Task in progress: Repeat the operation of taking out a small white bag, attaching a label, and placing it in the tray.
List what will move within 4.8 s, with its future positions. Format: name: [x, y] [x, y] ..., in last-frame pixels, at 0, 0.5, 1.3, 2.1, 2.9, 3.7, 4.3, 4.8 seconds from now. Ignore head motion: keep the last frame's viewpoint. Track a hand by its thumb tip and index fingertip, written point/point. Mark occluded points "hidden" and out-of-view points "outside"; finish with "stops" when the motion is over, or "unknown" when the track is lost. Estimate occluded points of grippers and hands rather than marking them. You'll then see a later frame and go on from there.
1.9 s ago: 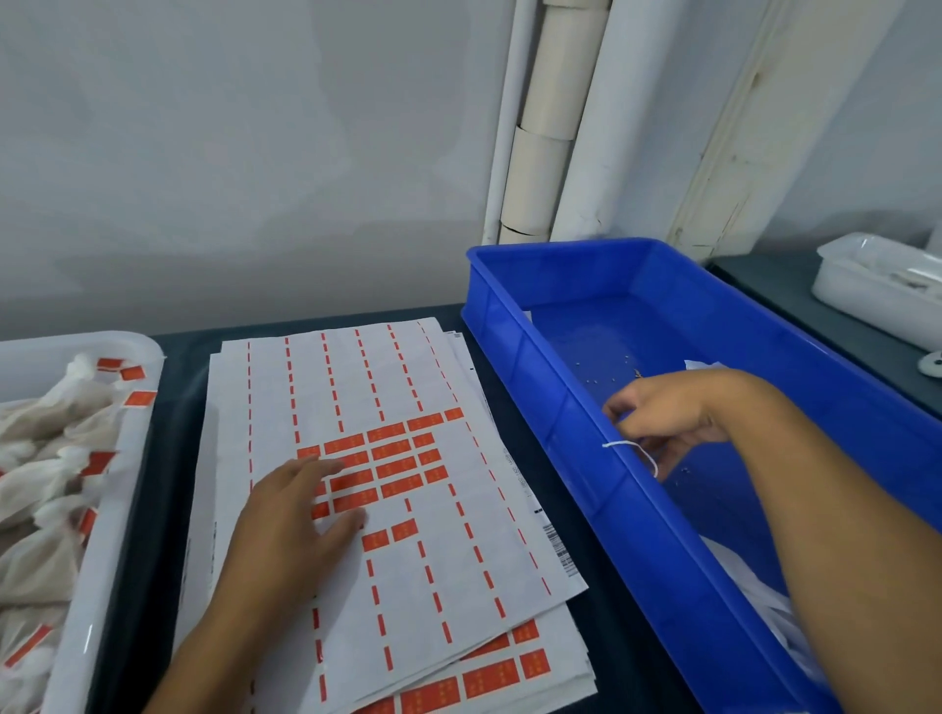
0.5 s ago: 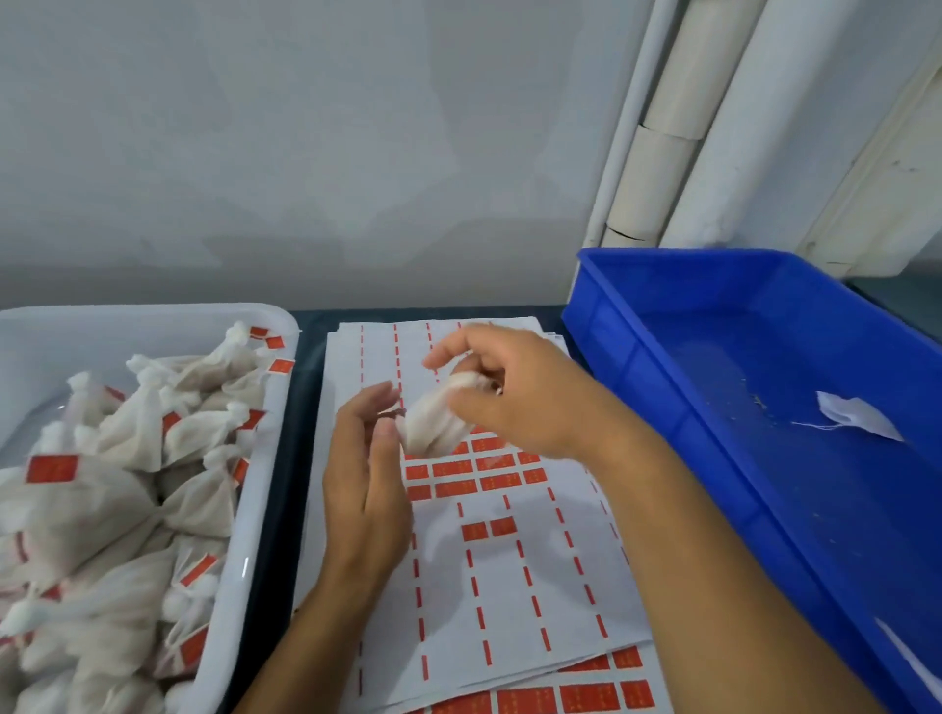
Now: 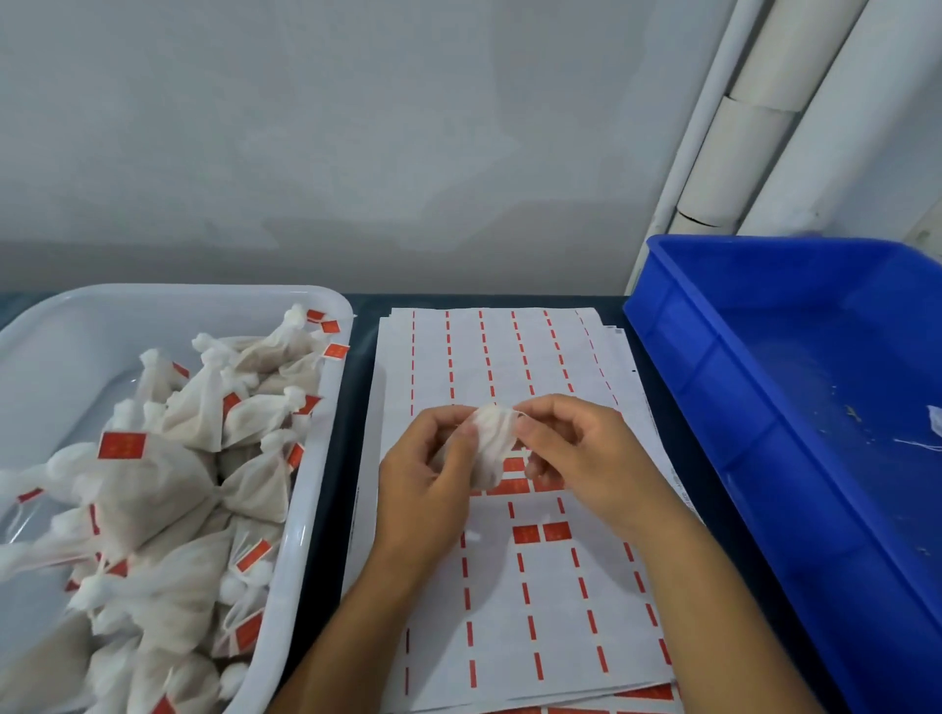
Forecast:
small white drawstring bag: [490, 442] [508, 464] [522, 449] [483, 422] [456, 433] [511, 459] [531, 506] [518, 523]
left hand: [470, 427]/[477, 416] [538, 474]/[521, 458] [501, 430]/[519, 448] [469, 417]/[511, 416] [453, 430]/[477, 431] [527, 472]/[542, 481] [498, 447]/[519, 496] [488, 435]/[524, 471]
right hand: [515, 417]/[505, 412] [545, 415]/[528, 439] [564, 409]/[544, 421] [536, 426]/[515, 432] [511, 449]/[504, 472] [498, 465]/[497, 470] [510, 462]/[524, 456] [504, 488]/[488, 477]

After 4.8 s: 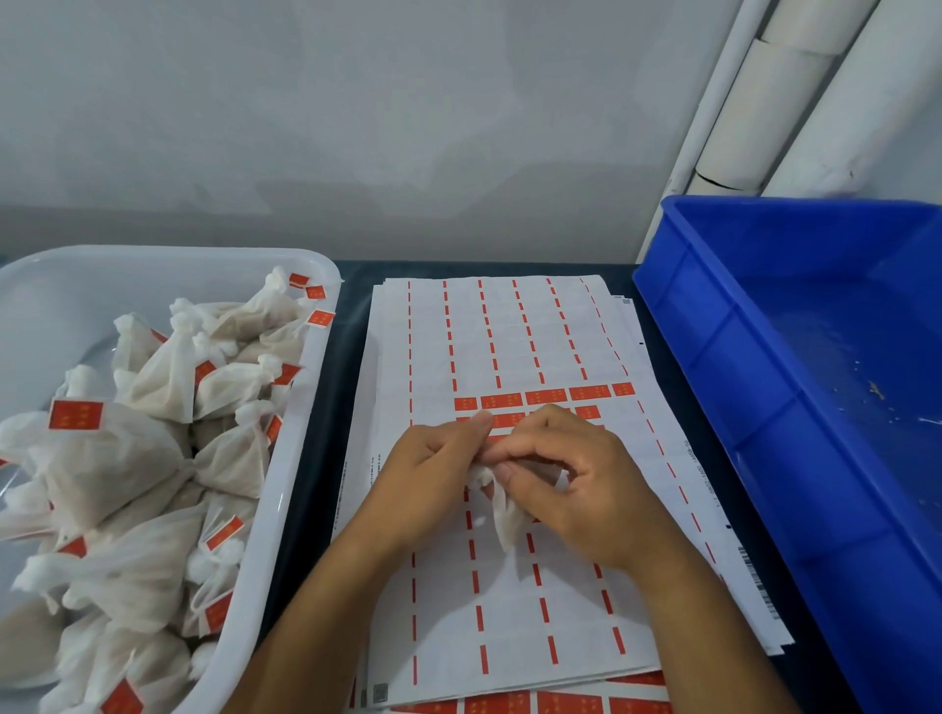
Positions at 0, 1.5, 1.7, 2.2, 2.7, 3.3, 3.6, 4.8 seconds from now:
small white drawstring bag: [511, 504] [514, 463] [526, 457] [527, 448] [533, 449] [551, 457] [540, 453] [506, 434]
left hand: [481, 410]/[519, 449] [471, 415]/[491, 440] [489, 438]/[510, 449] [523, 435]/[531, 438] [511, 421]/[523, 434] [515, 426]/[503, 424] [517, 437]/[516, 437] [466, 408]/[490, 424]
right hand: [496, 467]/[480, 454] [499, 463]/[486, 432] [507, 448]/[498, 426] [528, 421]/[520, 413] [531, 408]/[511, 410] [532, 410]/[500, 416] [526, 404]/[501, 410] [501, 423]/[519, 426]

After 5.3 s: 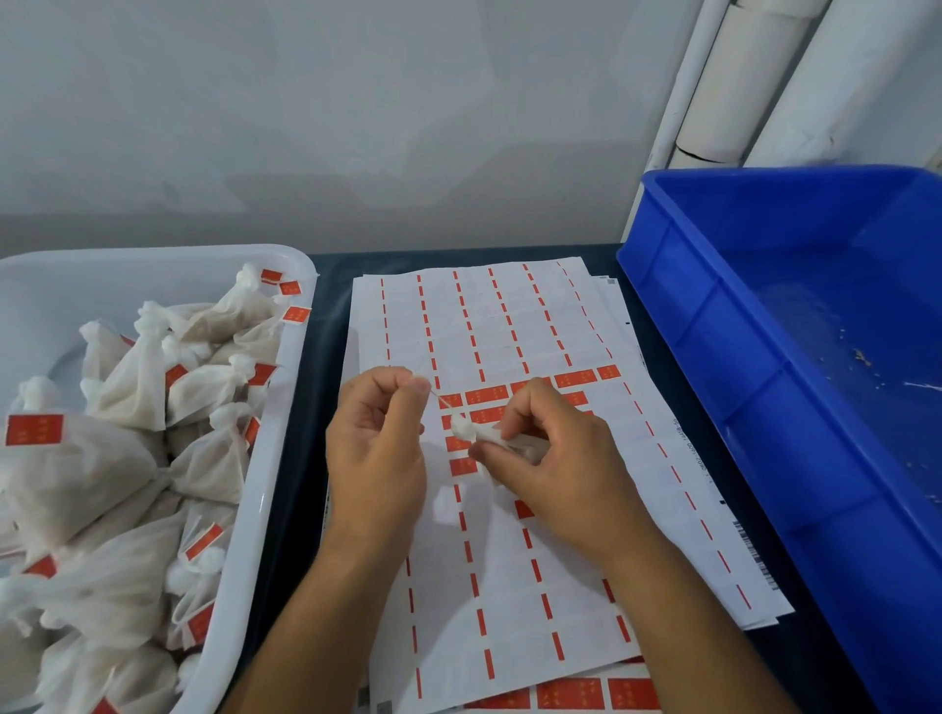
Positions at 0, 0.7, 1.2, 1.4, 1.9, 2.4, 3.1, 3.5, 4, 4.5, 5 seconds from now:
small white drawstring bag: [493, 437] [436, 436] stops
white sheet of red labels: [518, 480] [518, 480] [537, 469] [541, 467] [534, 461] [527, 459] [515, 444] [506, 440] stops
left hand: [414, 379]/[426, 390] [397, 369]/[411, 378] [559, 479]/[539, 436] [583, 519]/[565, 488] [557, 495]/[537, 452] [540, 487]/[525, 457] [564, 484]/[522, 486] [558, 478]/[510, 486] [542, 475]/[518, 489] [525, 467]/[529, 481] [523, 462]/[525, 481]
right hand: [468, 445]/[502, 430] [604, 408]/[625, 397] [627, 418]/[647, 404] [645, 412]/[662, 400] [652, 409]/[661, 399] [638, 412]/[629, 418] [605, 422]/[566, 408] [582, 436]/[558, 408] [580, 441]/[557, 410] [587, 440]/[561, 409] [591, 437]/[567, 406]

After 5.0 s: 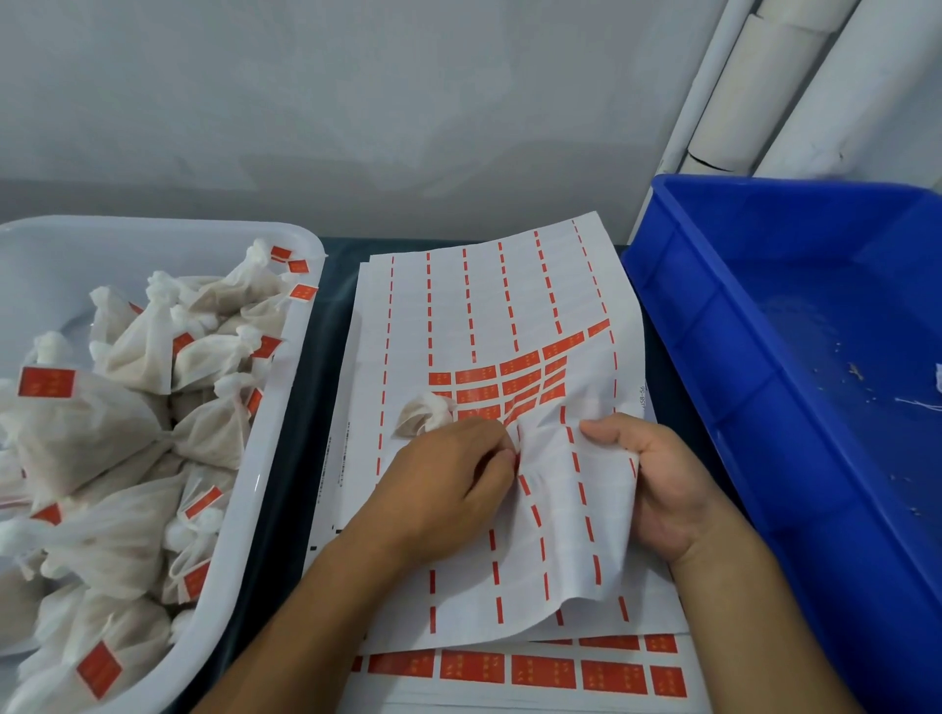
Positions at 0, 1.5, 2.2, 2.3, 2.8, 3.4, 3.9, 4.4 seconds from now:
small white drawstring bag: [424, 415] [424, 415] [424, 415] [424, 415] hidden hidden [440, 412] [462, 417]
white sheet of red labels: [508, 421] [515, 422] [512, 428] [513, 430] [508, 454] stops
red sticker label: hidden [527, 464] [489, 461] [484, 456] [485, 433] [487, 400] [521, 379] [524, 379]
left hand: [516, 449]/[516, 467] [547, 483]/[512, 478] [520, 452]/[513, 464] [518, 449]/[512, 460] [491, 398]/[485, 415] [502, 419]/[498, 408] [445, 417]/[458, 367] [466, 404]/[457, 369]
right hand: [583, 428]/[563, 397] [551, 449]/[541, 401] [578, 420]/[566, 389] [591, 416]/[589, 386] [608, 451]/[643, 393] [503, 386]/[501, 390] [532, 385]/[535, 382] [533, 385]/[535, 380]

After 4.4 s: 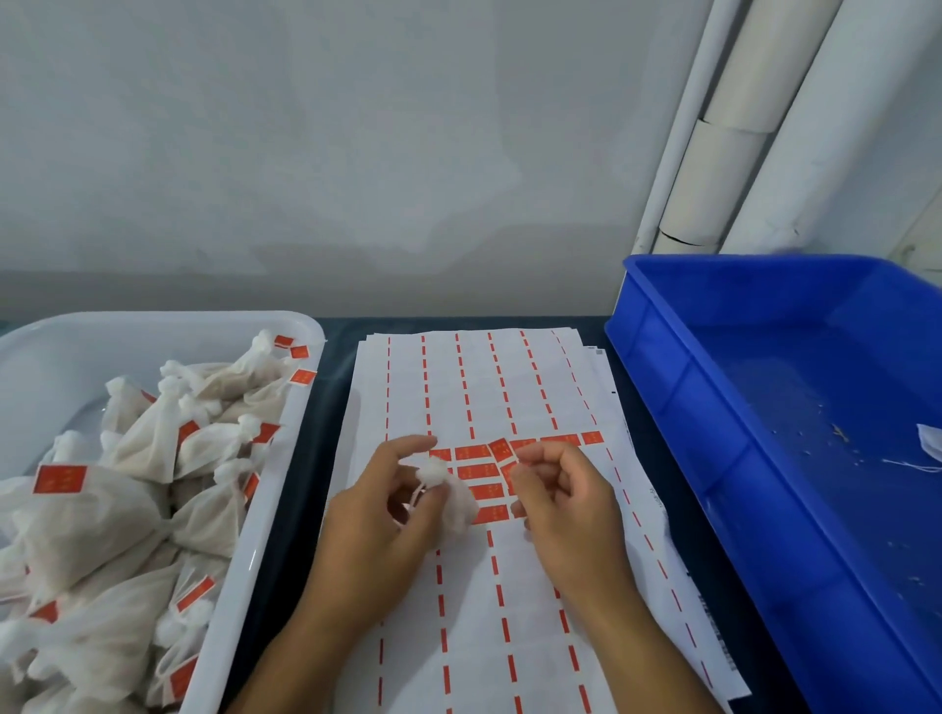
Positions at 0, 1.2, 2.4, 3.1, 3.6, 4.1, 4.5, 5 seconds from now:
small white drawstring bag: [447, 498] [466, 542] [470, 530] [460, 538] [460, 583] [457, 572] [457, 581] [452, 587]
red sticker label: [505, 459] [498, 459] [488, 515] [510, 492] [508, 504] [521, 456] [477, 487] [473, 498]
left hand: [452, 485]/[444, 449] [466, 489]/[480, 489] [477, 502]/[490, 483] [491, 538]/[493, 489] [496, 520]/[503, 520] [480, 506]/[494, 485] [493, 512]/[496, 474] [482, 502]/[494, 485]
right hand: [519, 461]/[521, 456] [513, 463]/[511, 455] [491, 497]/[475, 495] [516, 479]/[500, 474] [509, 489]/[494, 492] [521, 461]/[512, 450] [487, 496]/[505, 487] [484, 503]/[519, 500]

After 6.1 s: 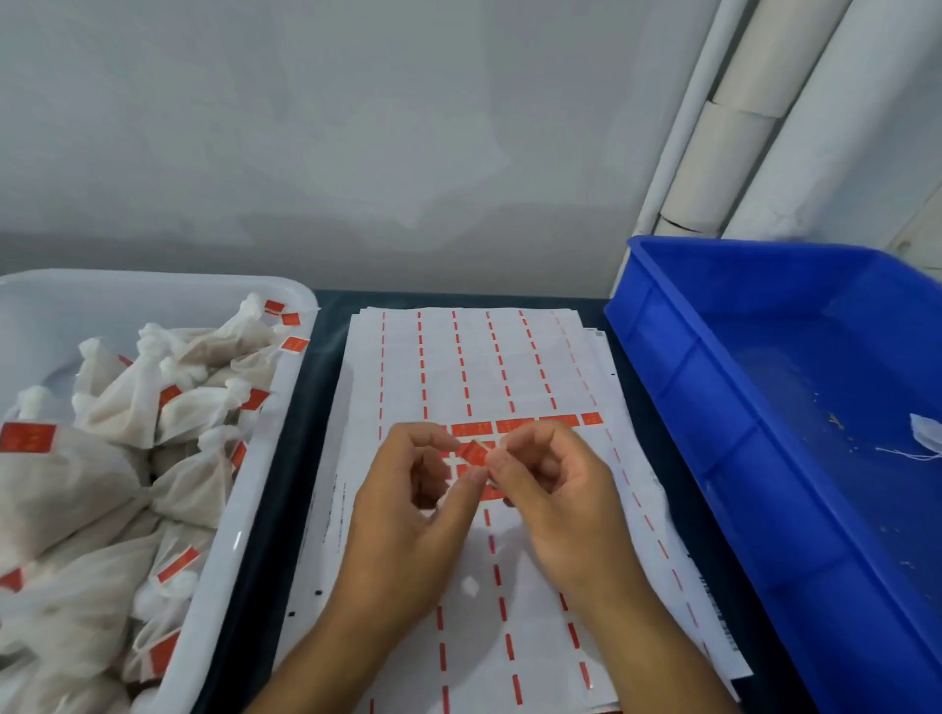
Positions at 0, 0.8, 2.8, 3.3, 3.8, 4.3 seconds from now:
left hand: [485, 472]/[462, 443] [471, 458]/[472, 466] unknown
right hand: [491, 452]/[497, 445] [486, 456]/[476, 439] unknown

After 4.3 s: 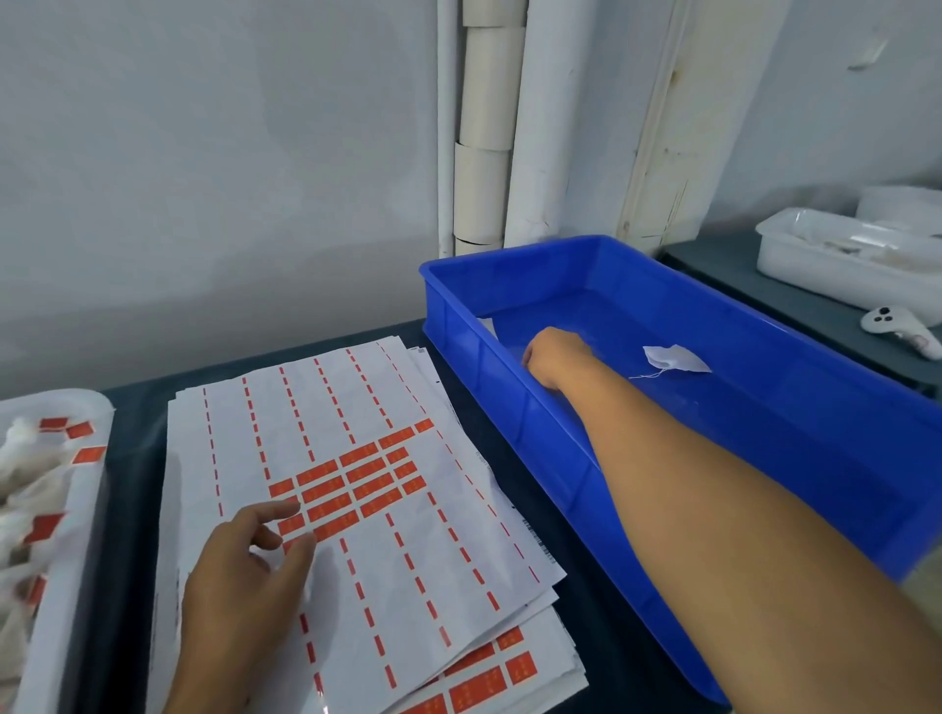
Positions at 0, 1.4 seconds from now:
left hand: [321, 531]/[292, 504] [281, 504]/[287, 500]
right hand: [532, 362]/[539, 369] [315, 454]/[318, 495]

